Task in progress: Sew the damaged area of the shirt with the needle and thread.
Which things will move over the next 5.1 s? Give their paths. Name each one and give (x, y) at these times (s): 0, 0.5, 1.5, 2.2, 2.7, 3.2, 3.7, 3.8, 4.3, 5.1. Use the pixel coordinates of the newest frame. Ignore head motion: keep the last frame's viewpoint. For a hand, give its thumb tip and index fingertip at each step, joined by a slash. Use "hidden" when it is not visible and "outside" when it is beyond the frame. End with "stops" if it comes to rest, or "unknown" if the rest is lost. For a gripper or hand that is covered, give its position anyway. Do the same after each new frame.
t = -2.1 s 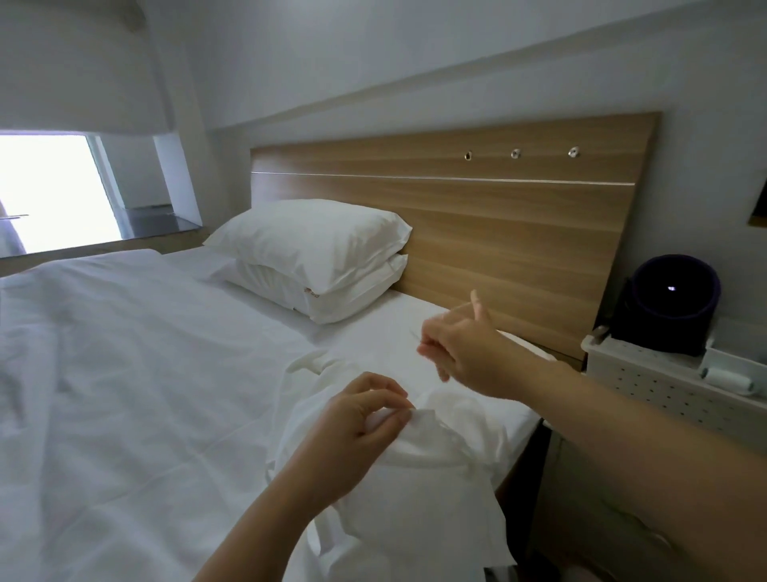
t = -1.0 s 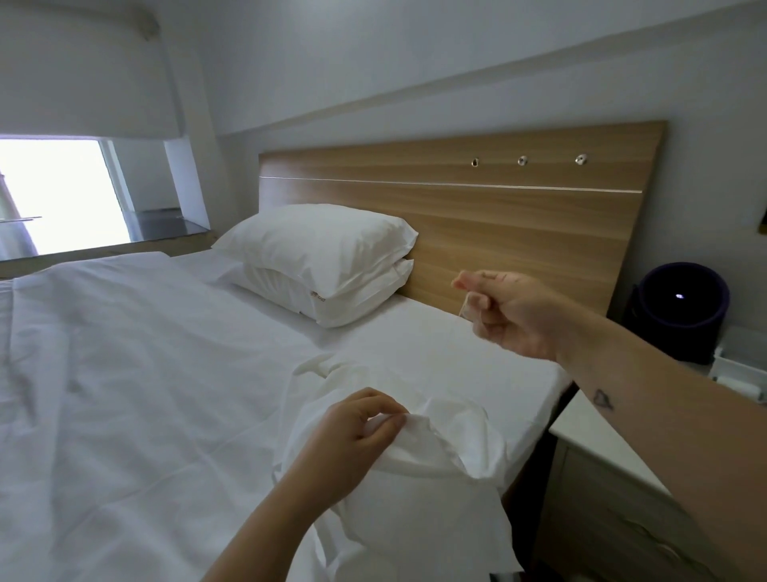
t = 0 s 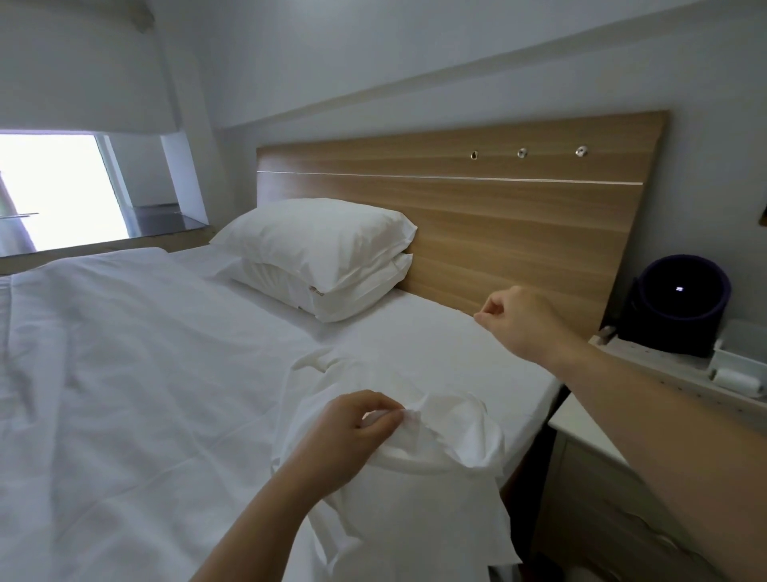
sewing needle with thread: (471, 316) (413, 417) (419, 407) (424, 410) (422, 412) (413, 408) (419, 386) (420, 382) (426, 361) hidden
left hand: (400, 410)/(409, 417) (396, 403)/(408, 411) (406, 414)/(417, 426) (404, 412)/(417, 424) (409, 416)/(419, 423) (406, 411)/(417, 424) (408, 402)/(424, 416) (409, 405)/(422, 420) (411, 397)/(419, 412) (389, 390)/(396, 401)
right hand: (474, 312)/(483, 324) (418, 427)/(427, 424) (437, 405)/(426, 408) (434, 405)/(427, 410) (425, 403)/(417, 412) (412, 402)/(394, 374) (402, 413)/(403, 412) (399, 413)/(404, 414) (435, 362)/(443, 367) (481, 364)/(483, 379)

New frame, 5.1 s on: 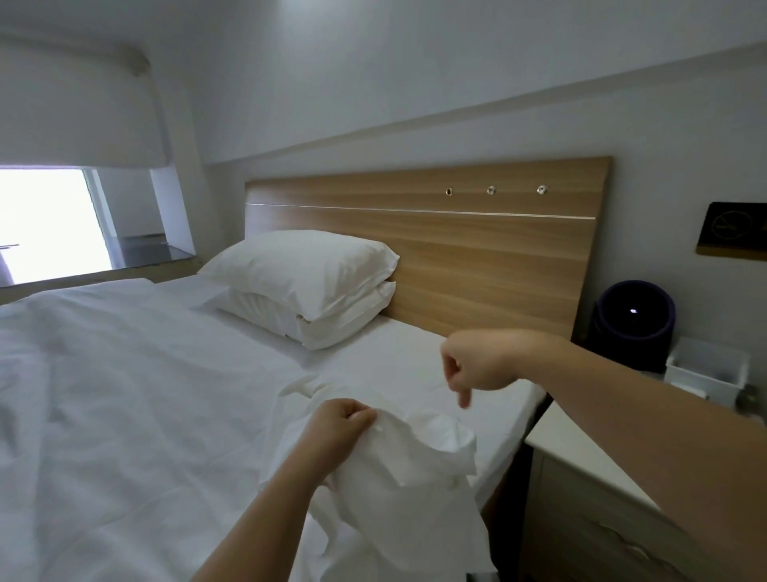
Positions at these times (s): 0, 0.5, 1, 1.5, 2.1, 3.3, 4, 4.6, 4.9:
sewing needle with thread: hidden hidden (386, 427) (427, 403) (400, 365) (399, 380) (415, 363) (421, 359) (422, 359)
left hand: (372, 408)/(378, 418) (369, 408)/(376, 417) (364, 395)/(372, 406) (361, 402)/(365, 416) (377, 418)/(386, 437) (372, 420)/(368, 412) (360, 406)/(329, 437) (343, 401)/(330, 402) (369, 420)/(383, 411)
right hand: (452, 380)/(454, 394) (415, 327)/(421, 329) (387, 427)/(392, 424) (438, 405)/(442, 402) (404, 373)/(412, 381) (409, 391)/(411, 390) (425, 374)/(428, 374) (429, 370)/(429, 368) (429, 369)/(430, 368)

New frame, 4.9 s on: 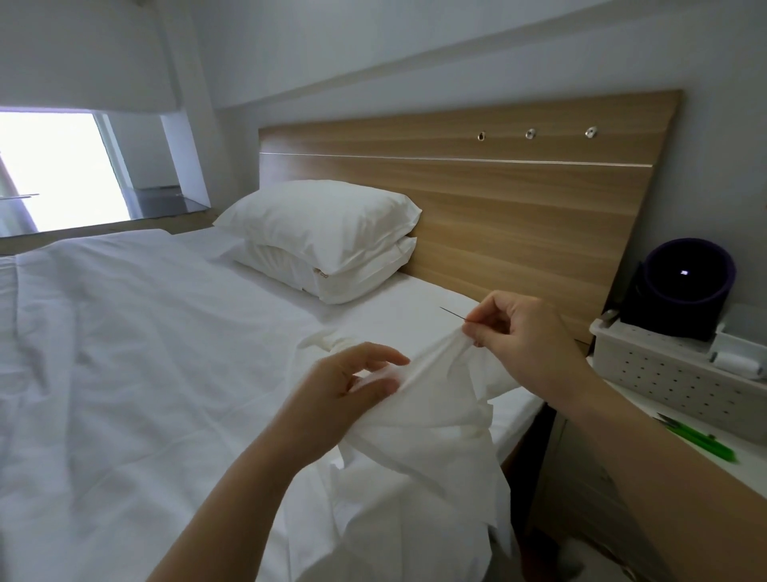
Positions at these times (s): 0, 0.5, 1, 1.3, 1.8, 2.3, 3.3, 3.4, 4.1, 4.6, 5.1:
sewing needle with thread: (454, 314) (446, 319) (438, 318) (437, 324) (509, 257) (437, 361) (437, 351) (438, 351) (438, 353) (435, 347) (426, 352)
left hand: (395, 377)/(413, 367) (399, 376)/(427, 372) (403, 345)/(407, 338) (420, 351)/(424, 358) (417, 353)/(428, 360) (422, 350)/(434, 352) (420, 343)/(431, 345) (418, 343)/(430, 346) (419, 348)/(430, 348) (414, 350)/(430, 350) (421, 356)/(435, 356)
right hand: (462, 325)/(464, 324) (457, 330)/(459, 329) (448, 329)/(448, 328) (447, 336)/(449, 335) (514, 259)/(511, 264) (440, 372)/(448, 382) (442, 360)/(449, 371) (443, 359)/(448, 369) (437, 362)/(438, 363) (431, 352)/(434, 349) (418, 342)/(423, 361)

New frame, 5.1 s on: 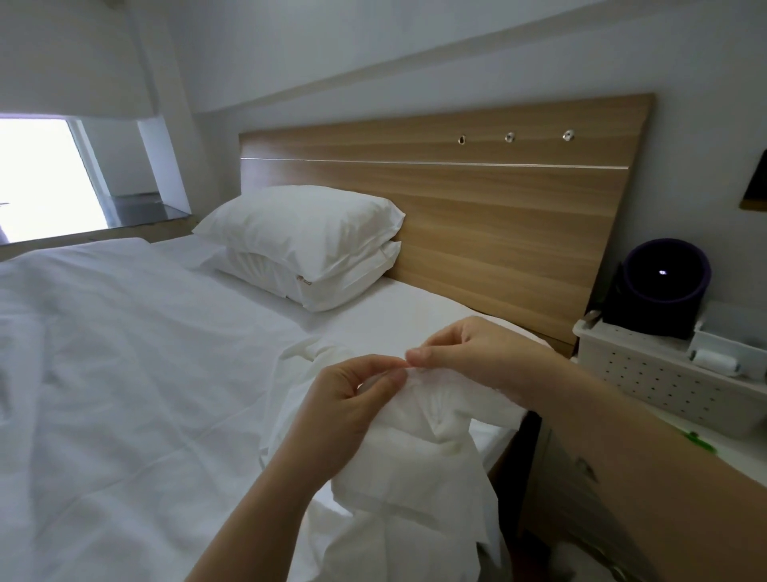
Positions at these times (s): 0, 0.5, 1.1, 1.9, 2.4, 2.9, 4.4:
sewing needle with thread: (406, 364) (407, 361) (471, 264) hidden hidden (412, 362) (390, 347)
left hand: (401, 368)/(416, 368) (395, 365)/(412, 366) (396, 365)/(411, 378) (389, 362)/(402, 375) (389, 358)/(407, 375) (385, 365)/(401, 377) (384, 353)/(403, 362)
right hand: (397, 354)/(403, 373) (403, 362)/(398, 381) (473, 269)/(465, 278) (558, 339)/(539, 334) (507, 303)/(508, 315) (415, 387)/(426, 374) (385, 359)/(416, 362)

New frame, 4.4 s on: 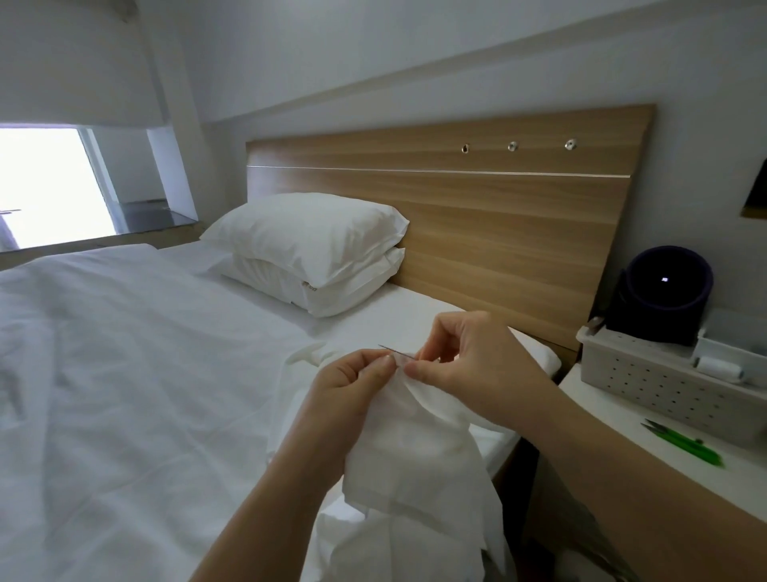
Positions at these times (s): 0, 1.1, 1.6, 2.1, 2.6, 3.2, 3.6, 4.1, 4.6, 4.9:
sewing needle with thread: (397, 352) (453, 299) (454, 300) (443, 308) (433, 317) (478, 290) (463, 304) (464, 309) (440, 316) (429, 320)
left hand: (391, 358)/(409, 366) (393, 357)/(388, 371) (407, 342)/(409, 367) (377, 330)/(392, 350) (371, 329)/(389, 343) (415, 351)/(420, 372) (395, 341)/(406, 353) (366, 334)/(368, 362) (362, 330)/(378, 352) (356, 333)/(373, 351)
right hand: (392, 364)/(422, 366) (442, 323)/(471, 322) (444, 331)/(453, 325) (438, 342)/(446, 342) (413, 351)/(449, 347) (456, 317)/(460, 321) (436, 331)/(453, 336) (457, 330)/(473, 327) (456, 286)/(466, 296) (442, 269)/(451, 284)

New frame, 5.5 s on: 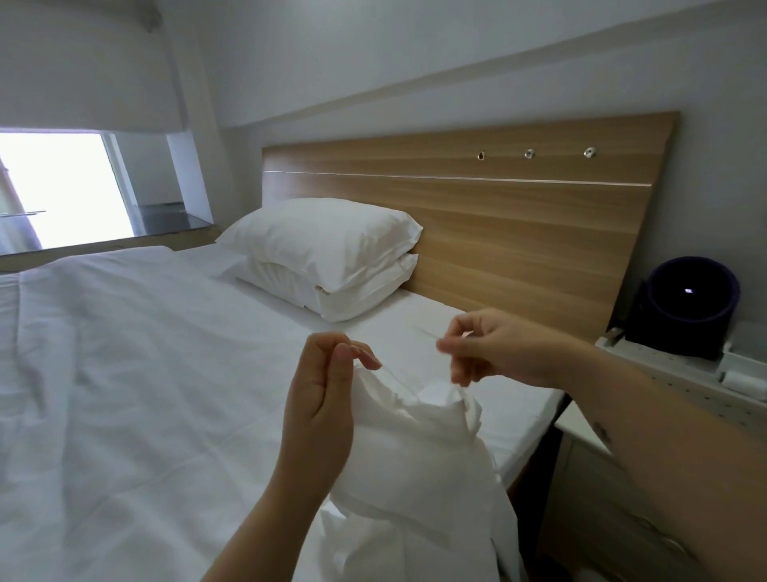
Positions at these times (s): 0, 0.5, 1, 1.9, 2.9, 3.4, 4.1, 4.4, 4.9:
white shirt: (410, 474) (409, 479) (401, 493) (417, 488) (407, 480) (405, 479) (407, 467) (408, 465) (412, 459)
sewing needle with thread: (429, 334) (373, 382) (396, 365) (437, 333) (464, 269) (476, 242) (432, 356) (467, 330) (474, 315)
left hand: (341, 344)/(365, 355) (326, 352)/(344, 349) (346, 362)/(358, 383) (380, 363)/(403, 364) (393, 378)/(390, 355) (394, 398)/(403, 412) (372, 357)/(382, 369) (368, 357)/(375, 371) (394, 356)/(394, 371)
right hand: (434, 348)/(444, 356) (379, 398)/(393, 392) (470, 360)/(481, 373) (443, 347)/(452, 361) (466, 238)/(462, 247) (484, 226)/(474, 245) (422, 370)/(436, 376) (462, 339)/(469, 351) (461, 329)/(487, 339)

